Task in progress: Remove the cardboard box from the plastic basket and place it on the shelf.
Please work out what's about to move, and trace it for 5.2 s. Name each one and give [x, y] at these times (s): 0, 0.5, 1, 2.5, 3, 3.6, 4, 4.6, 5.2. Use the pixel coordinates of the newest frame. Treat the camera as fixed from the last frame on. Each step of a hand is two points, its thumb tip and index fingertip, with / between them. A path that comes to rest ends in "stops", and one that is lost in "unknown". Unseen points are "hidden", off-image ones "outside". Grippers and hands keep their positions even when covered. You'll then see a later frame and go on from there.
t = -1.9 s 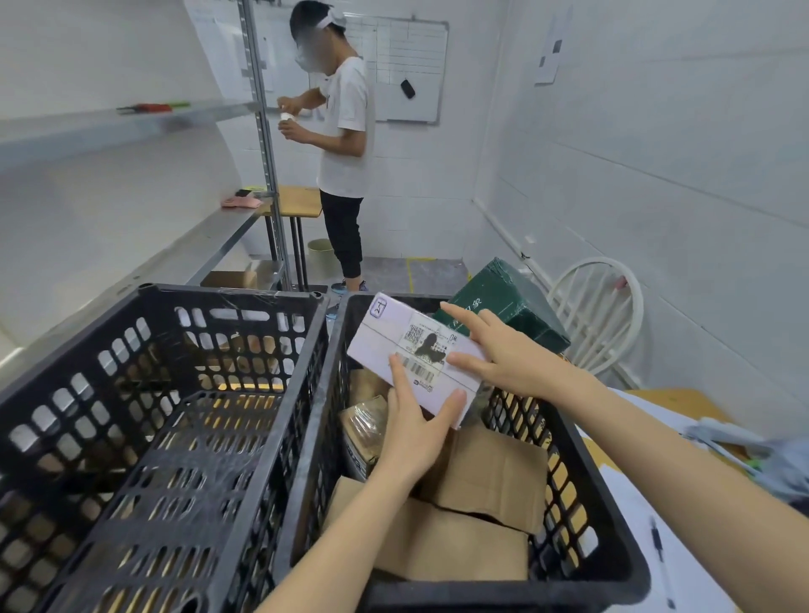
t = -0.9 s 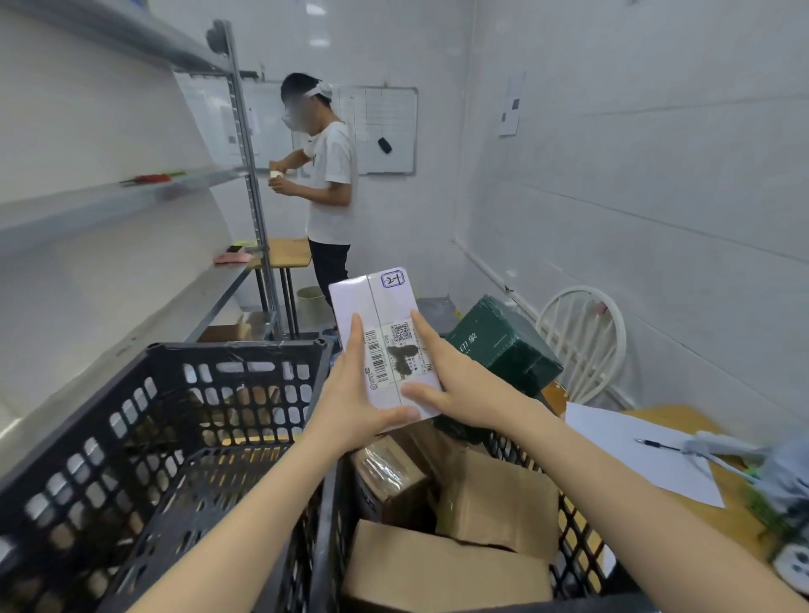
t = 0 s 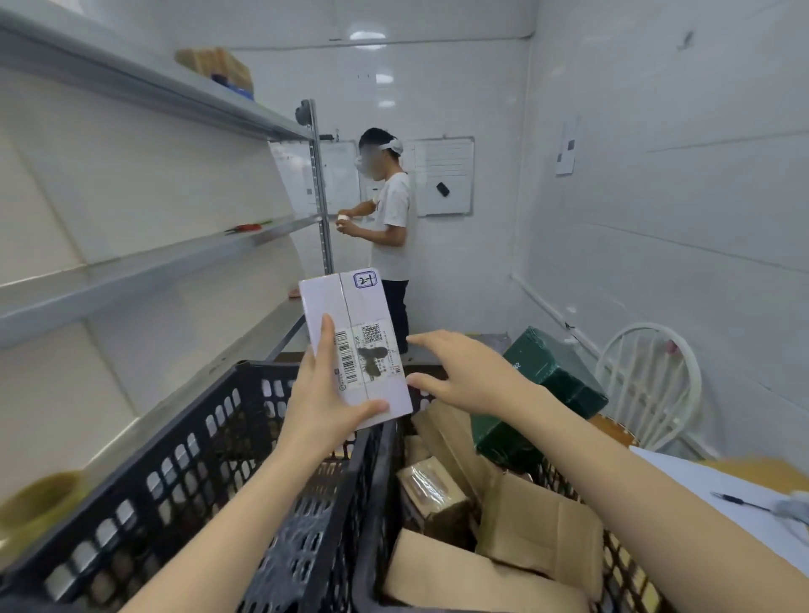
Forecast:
white cardboard box with black top: [355, 348] [195, 390] hidden hidden hidden hidden hidden hidden hidden
left hand: [388, 403]/[322, 311] [267, 463]/[115, 334] unknown
right hand: [405, 374]/[405, 330] [317, 422]/[289, 340] unknown

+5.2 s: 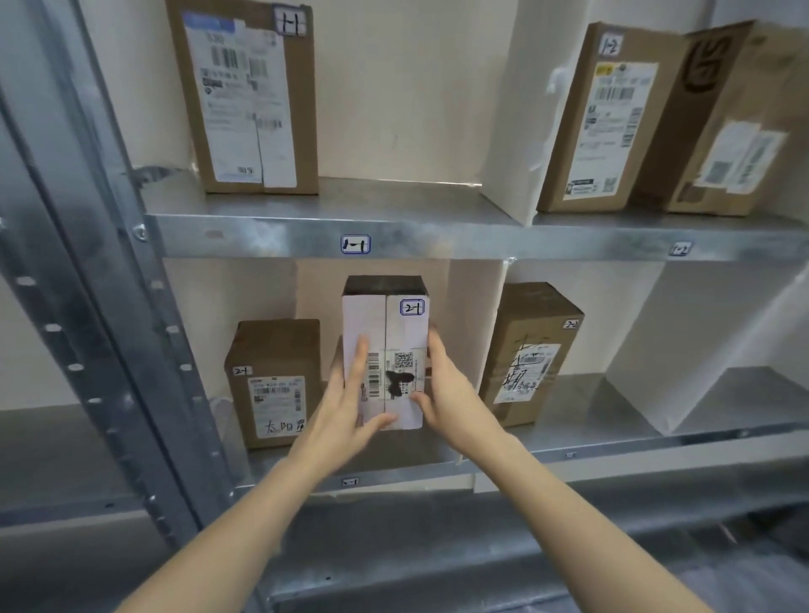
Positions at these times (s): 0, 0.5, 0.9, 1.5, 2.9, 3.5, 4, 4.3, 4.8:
white cardboard box with black top: [386, 354] [386, 364] [388, 371] [389, 376] hidden hidden hidden hidden hidden
left hand: [397, 411]/[361, 332] [376, 416]/[366, 344] [366, 425]/[369, 364] [369, 427]/[372, 371] outside outside outside outside outside
right hand: [412, 390]/[424, 314] [408, 396]/[423, 336] [402, 406]/[416, 351] [403, 409]/[418, 356] outside outside outside outside outside

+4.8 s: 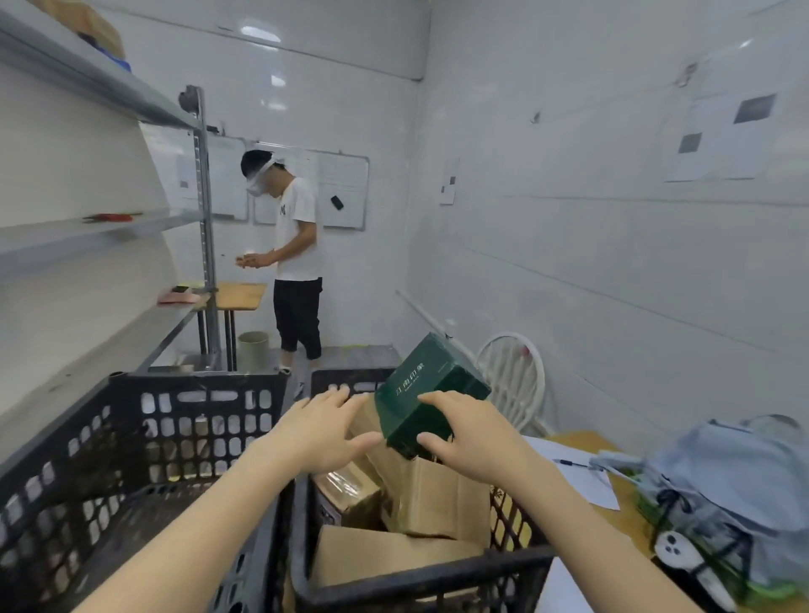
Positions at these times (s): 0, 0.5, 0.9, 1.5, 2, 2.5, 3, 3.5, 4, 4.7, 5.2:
dark green cardboard box: [427, 392] [427, 392] [424, 393] [424, 402] [418, 394] [378, 340] [364, 365] [364, 374] [365, 393] [356, 375] [355, 373]
left hand: [381, 431]/[371, 383] [403, 398]/[395, 359] [408, 402]/[394, 379] [402, 372]/[375, 368] [386, 344]/[361, 359] [340, 299]/[313, 300] [327, 329]/[298, 318] [333, 343]/[305, 325] [324, 335]/[322, 378] [328, 318]/[306, 316] [329, 324]/[302, 335]
right hand: [417, 430]/[414, 389] [442, 373]/[442, 347] [431, 356]/[427, 330] [433, 375]/[431, 330] [434, 370]/[443, 320] [403, 341]/[428, 289] [385, 362]/[414, 306] [383, 350]/[409, 308] [376, 366]/[409, 317] [373, 365]/[417, 319] [365, 370]/[406, 324]

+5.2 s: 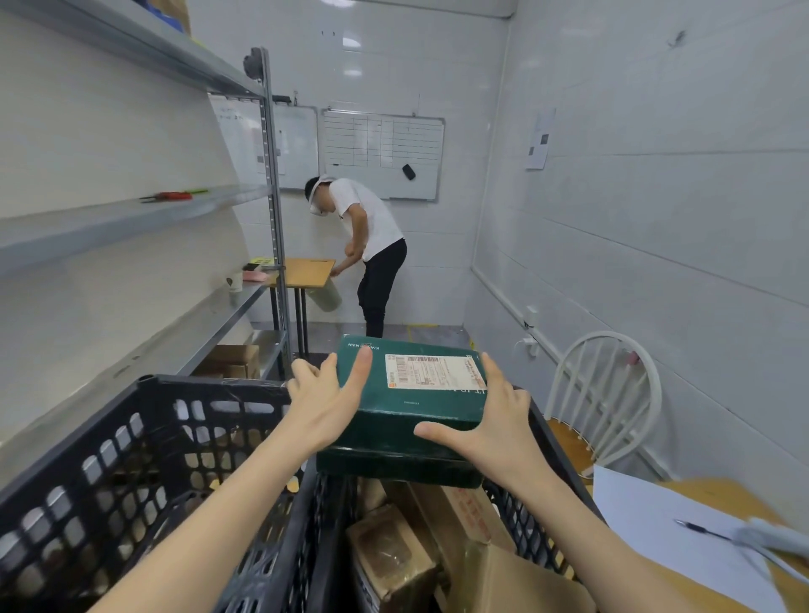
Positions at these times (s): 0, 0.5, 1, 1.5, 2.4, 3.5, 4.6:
dark green cardboard box: [404, 409] [411, 414] [410, 423] [404, 433] [414, 441] [447, 469] [439, 461]
left hand: [365, 351]/[337, 354] [394, 390]/[344, 352] [401, 392]/[349, 342] [402, 424]/[339, 346] [441, 440]/[379, 390] [441, 448]/[385, 387] [478, 522]/[407, 423]
right hand: [414, 423]/[479, 348] [421, 425]/[491, 345] [420, 439]/[479, 363] [419, 447]/[473, 377] [449, 401]/[481, 364] [480, 459]/[482, 379] [462, 491]/[480, 395]

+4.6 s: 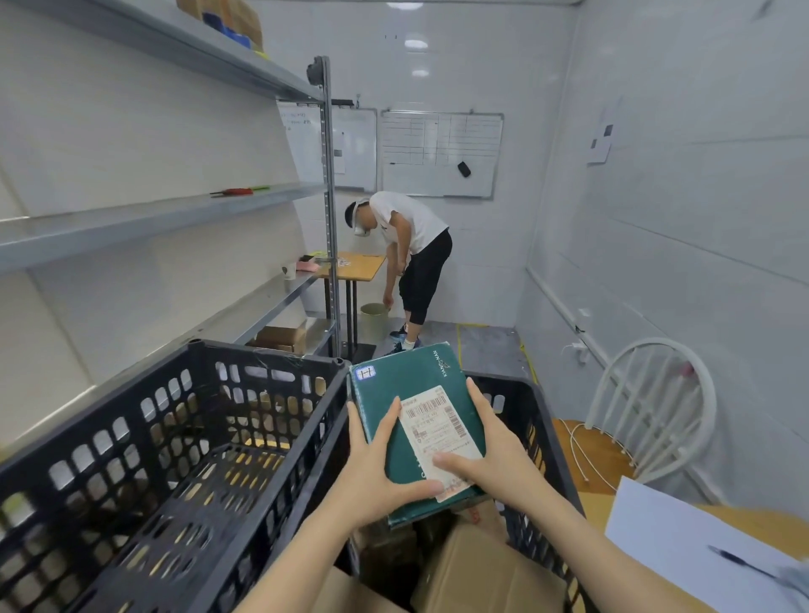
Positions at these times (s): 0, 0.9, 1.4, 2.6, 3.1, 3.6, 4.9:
dark green cardboard box: [415, 430] [413, 389] [303, 310] hidden hidden hidden hidden
left hand: [442, 488]/[393, 393] [424, 438]/[374, 343] [320, 377]/[260, 260] unknown
right hand: [431, 458]/[464, 375] [442, 413]/[466, 330] [386, 354]/[388, 290] unknown

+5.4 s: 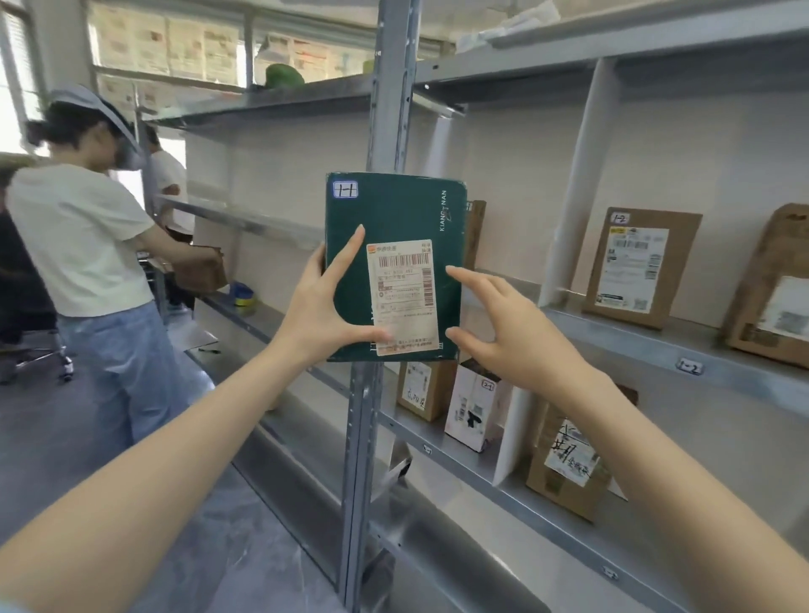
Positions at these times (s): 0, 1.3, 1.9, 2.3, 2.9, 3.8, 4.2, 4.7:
dark green cardboard box: [396, 267] [474, 203] [492, 213] [496, 228] [501, 227] [469, 222] hidden hidden
left hand: [395, 330]/[360, 223] [472, 247]/[460, 178] [486, 258]/[480, 190] [490, 266]/[486, 202] [495, 267]/[490, 204] [522, 293]/[550, 279] outside unknown
right hand: [445, 326]/[448, 259] [482, 258]/[503, 202] [497, 262]/[521, 210] [499, 272]/[523, 224] [505, 274]/[526, 228] [534, 307]/[569, 268] outside unknown

